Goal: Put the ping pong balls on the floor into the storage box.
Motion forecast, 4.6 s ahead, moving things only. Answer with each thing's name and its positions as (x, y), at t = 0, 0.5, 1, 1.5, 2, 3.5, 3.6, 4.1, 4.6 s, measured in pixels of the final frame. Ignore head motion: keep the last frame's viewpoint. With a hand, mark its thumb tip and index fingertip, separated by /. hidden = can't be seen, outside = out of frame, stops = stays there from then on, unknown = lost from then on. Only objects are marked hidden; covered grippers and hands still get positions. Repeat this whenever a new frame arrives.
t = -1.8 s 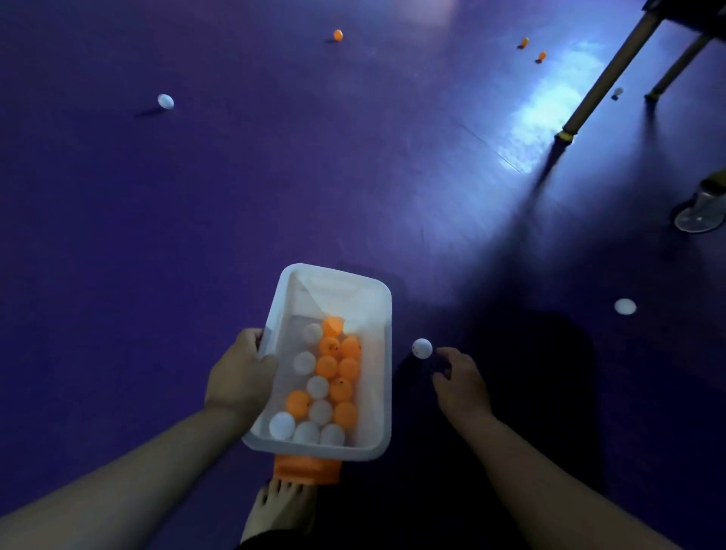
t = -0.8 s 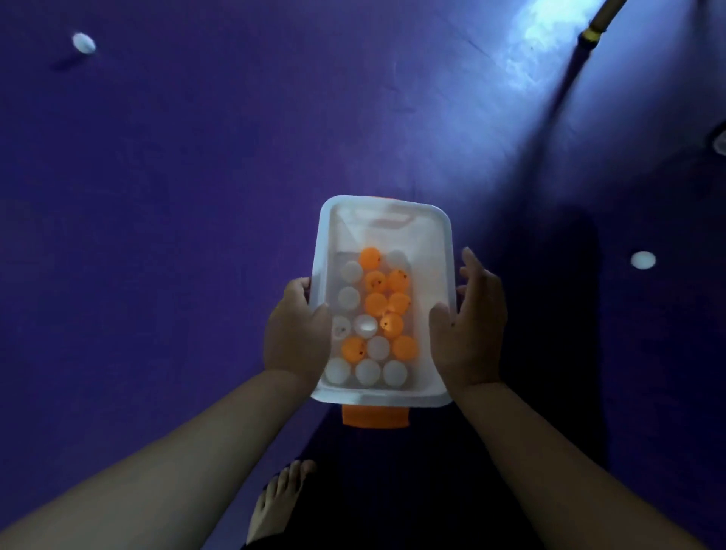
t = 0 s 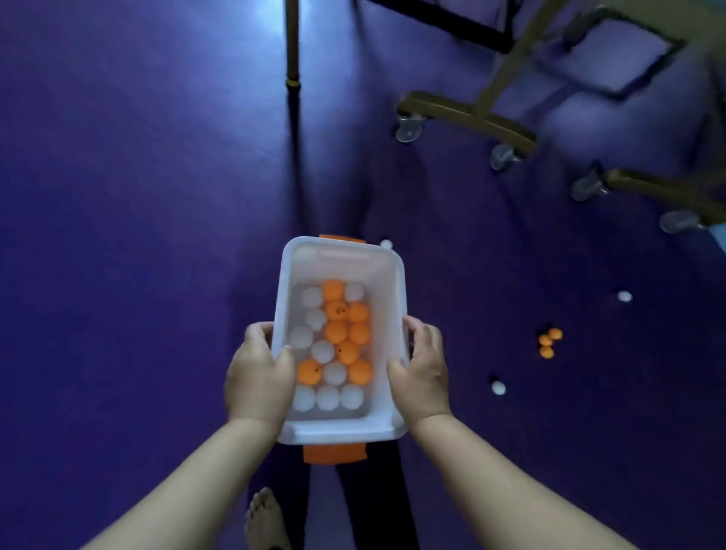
translucent storage box with orange latches: (339, 341) (462, 343) (467, 336) (467, 327) (492, 318) (516, 291) stops
white ping pong ball: (498, 388) (498, 388) (498, 388) (492, 385) (498, 321) (518, 296) (518, 296) hidden hidden
orange ping pong ball: (547, 353) (547, 353) (547, 353) (547, 353) (547, 353) (555, 336) (555, 318) hidden hidden
orange ping pong ball: (544, 340) (544, 340) (544, 340) (544, 340) (544, 340) (552, 325) (554, 305) (534, 289) hidden
left hand: (284, 344)/(279, 329) (441, 321)/(435, 320) (450, 330)/(447, 327) (451, 322)/(448, 317) (479, 317)/(475, 311) (507, 282)/(499, 279) (507, 282)/(499, 278) (500, 281)/(494, 277) (508, 281)/(508, 261)
right hand: (399, 356)/(403, 317) (508, 365)/(514, 336) (520, 377)/(517, 380) (493, 384)/(495, 378) (533, 330)/(532, 326) (546, 322)/(554, 325) (549, 306)/(555, 305) (543, 284)/(549, 271) (545, 326)/(554, 317)

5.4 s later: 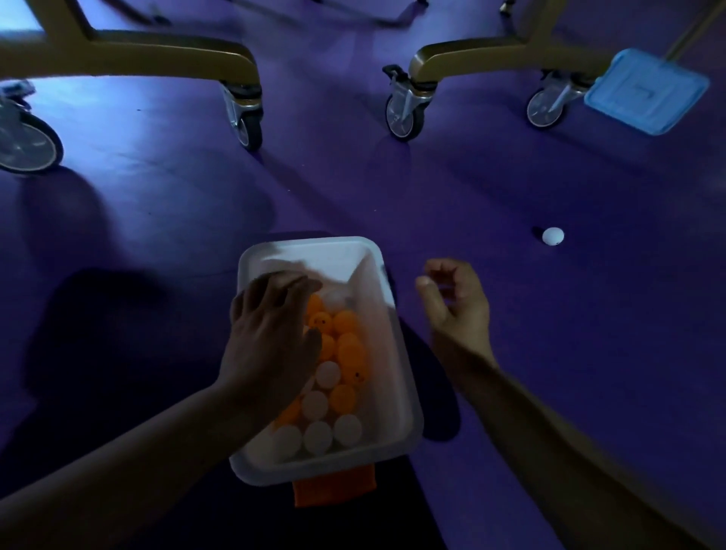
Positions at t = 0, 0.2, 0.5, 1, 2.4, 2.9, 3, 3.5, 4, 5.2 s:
translucent storage box with orange latches: (327, 363) (327, 363) (327, 363) (327, 363) (196, 371) (23, 390) (22, 397) (28, 393) outside hidden
left hand: (316, 330)/(318, 282) (374, 309)/(376, 267) (437, 272)/(443, 252) (440, 249)/(445, 234) (105, 390)/(99, 349) outside outside outside outside unknown
right hand: (421, 277)/(430, 263) (492, 276)/(490, 272) (537, 252)/(541, 240) (540, 246)/(548, 229) (230, 309)/(233, 238) (64, 324)/(73, 262) (62, 329)/(72, 266) (58, 319)/(51, 266) outside unknown

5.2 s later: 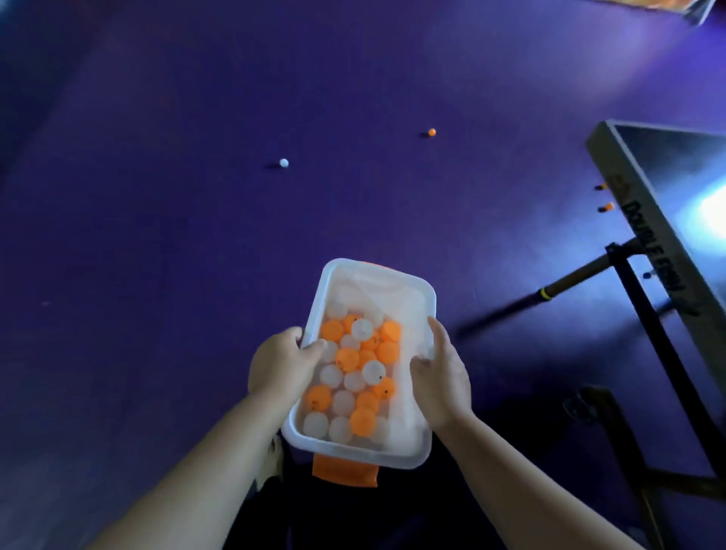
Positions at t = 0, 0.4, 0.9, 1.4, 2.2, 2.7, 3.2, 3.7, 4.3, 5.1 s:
translucent storage box with orange latches: (363, 365) (279, 213) (291, 77) (233, 20) (233, 80) (235, 130) (247, 94) (283, 44) (377, 33) (410, 62)
white ping pong ball: (284, 163) (284, 163) (284, 163) (284, 163) (284, 163) (280, 163) (267, 103) (294, 63) (382, 53) (410, 77)
left hand: (318, 338)/(298, 355) (229, 190)/(212, 200) (249, 72)/(243, 78) (200, 11)/(201, 28) (214, 80)/(218, 82) (221, 135)/(224, 133) (232, 97)/(235, 95) (265, 40)/(264, 42) (362, 24)/(360, 30) (401, 52)/(397, 56)
right hand: (424, 358)/(431, 313) (340, 207)/(345, 171) (329, 62)/(327, 41) (278, 6)/(274, 8) (276, 96)/(272, 101) (281, 159)/(271, 156) (260, 88)/(263, 89) (311, 46)/(312, 41) (410, 45)/(409, 42) (436, 85)/(438, 87)

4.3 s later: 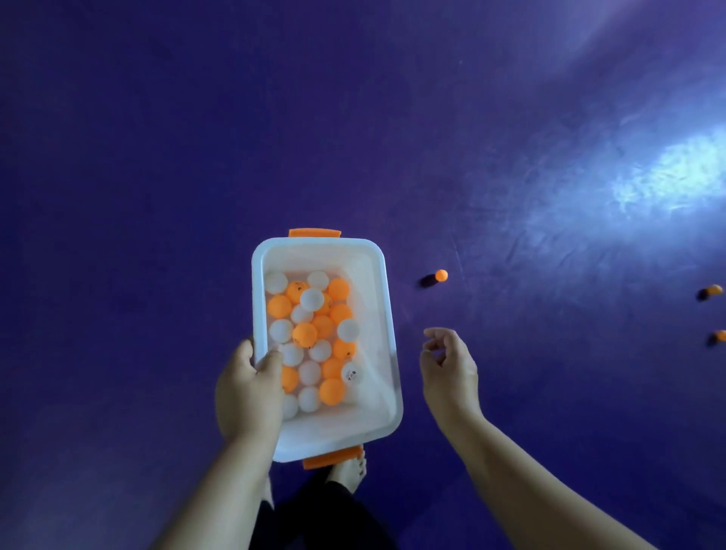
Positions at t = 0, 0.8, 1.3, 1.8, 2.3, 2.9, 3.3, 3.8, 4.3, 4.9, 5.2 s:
translucent storage box with orange latches: (326, 348) (405, 234) (404, 237) (445, 221) (620, 99) outside outside outside outside outside outside
white ping pong ball: (352, 373) (410, 260) (408, 257) (446, 246) (596, 156) outside outside outside outside outside outside
orange ping pong ball: (441, 276) (441, 276) (437, 274) (476, 214) (632, 94) hidden hidden hidden hidden hidden hidden
left hand: (272, 343)/(269, 352) (380, 217)/(371, 218) (385, 226)/(382, 229) (424, 205)/(416, 208) (591, 58)/(567, 74) outside outside outside outside outside outside
right hand: (431, 350)/(424, 332) (464, 258)/(464, 249) (443, 272)/(439, 264) (482, 201)/(482, 200) (695, 92)/(679, 96) outside outside outside outside outside (715, 290)/(716, 288)

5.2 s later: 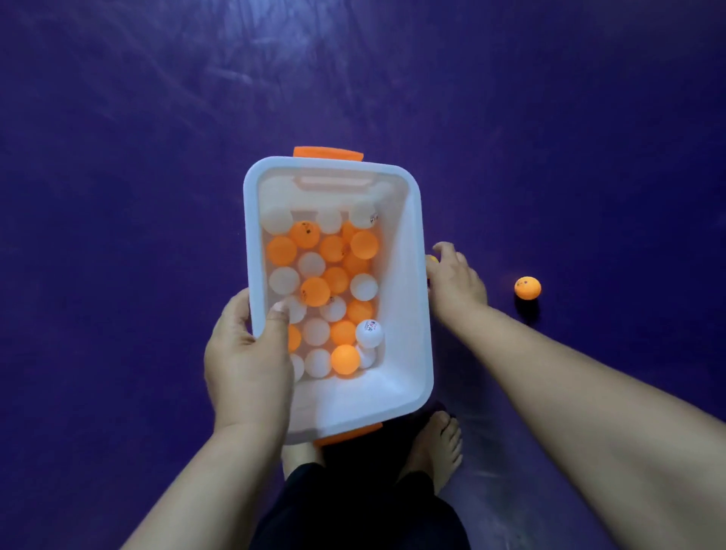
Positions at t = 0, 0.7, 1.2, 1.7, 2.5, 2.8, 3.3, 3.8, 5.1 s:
translucent storage box with orange latches: (338, 295) (419, 265) (537, 256) (723, 208) outside outside hidden hidden hidden
white ping pong ball: (369, 333) (447, 310) (568, 315) outside outside outside hidden hidden hidden
orange ping pong ball: (431, 263) (519, 279) (681, 307) hidden hidden hidden hidden hidden hidden
orange ping pong ball: (528, 288) (526, 288) (630, 251) hidden hidden hidden hidden hidden hidden
left hand: (277, 298)/(282, 289) (367, 263)/(370, 255) (458, 244)/(460, 233) (635, 200)/(633, 193) (669, 199)/(667, 194) (669, 173)/(663, 165) unknown
right hand: (427, 286)/(422, 261) (519, 297)/(544, 276) (679, 251)/(671, 239) outside outside outside unknown

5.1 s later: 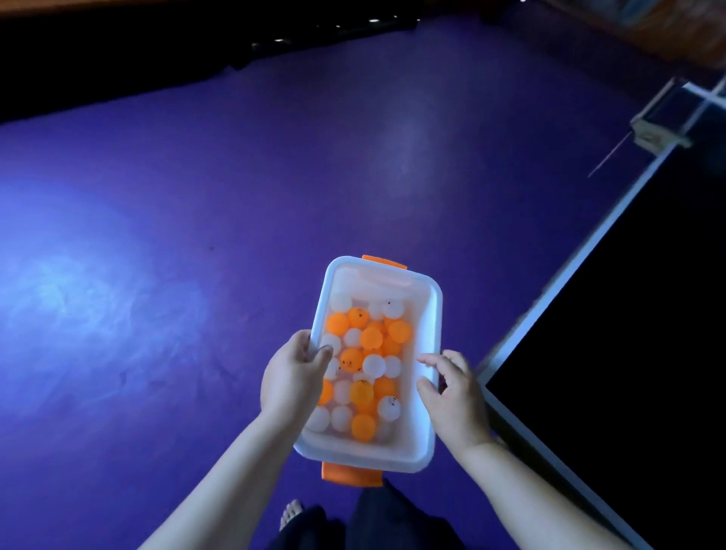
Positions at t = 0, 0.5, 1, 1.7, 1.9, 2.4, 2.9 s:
translucent storage box with orange latches: (372, 365) (419, 229) (454, 157) (512, 146) (529, 140) (555, 148) (535, 227)
white ping pong ball: (389, 408) (424, 256) (454, 177) (502, 154) (521, 148) (549, 152) (531, 231)
white ping pong ball: (373, 365) (420, 230) (456, 161) (511, 147) (528, 141) (555, 148) (534, 226)
left hand: (324, 343)/(316, 358) (388, 204)/(376, 207) (433, 136)/(425, 141) (504, 127)/(501, 129) (522, 122)/(519, 125) (547, 133)/(544, 134) (530, 214)/(529, 215)
right hand: (424, 380)/(416, 360) (452, 256)/(452, 239) (480, 182)/(482, 168) (521, 165)/(528, 163) (539, 158)/(545, 156) (565, 163)/(573, 161) (543, 241)/(556, 240)

